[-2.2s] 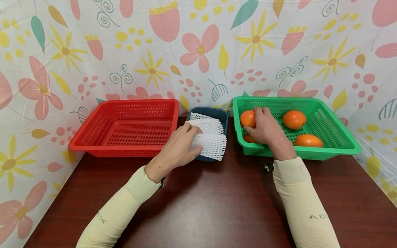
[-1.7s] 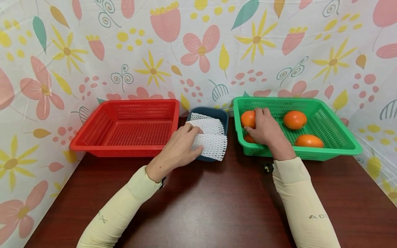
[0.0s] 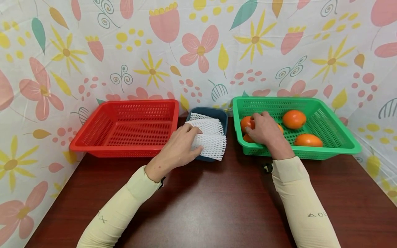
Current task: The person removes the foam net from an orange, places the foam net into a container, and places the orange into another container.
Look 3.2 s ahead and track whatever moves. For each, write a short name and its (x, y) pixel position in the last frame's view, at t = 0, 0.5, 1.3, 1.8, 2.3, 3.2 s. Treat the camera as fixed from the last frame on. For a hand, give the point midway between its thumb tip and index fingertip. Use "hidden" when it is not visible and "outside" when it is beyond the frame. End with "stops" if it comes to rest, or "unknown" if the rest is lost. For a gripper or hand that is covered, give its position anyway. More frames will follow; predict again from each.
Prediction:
left hand: (208, 141) (204, 135) (203, 140) (206, 143) (205, 144) (201, 134)
right hand: (257, 123) (256, 121) (255, 120) (255, 121) (252, 122) (247, 121)

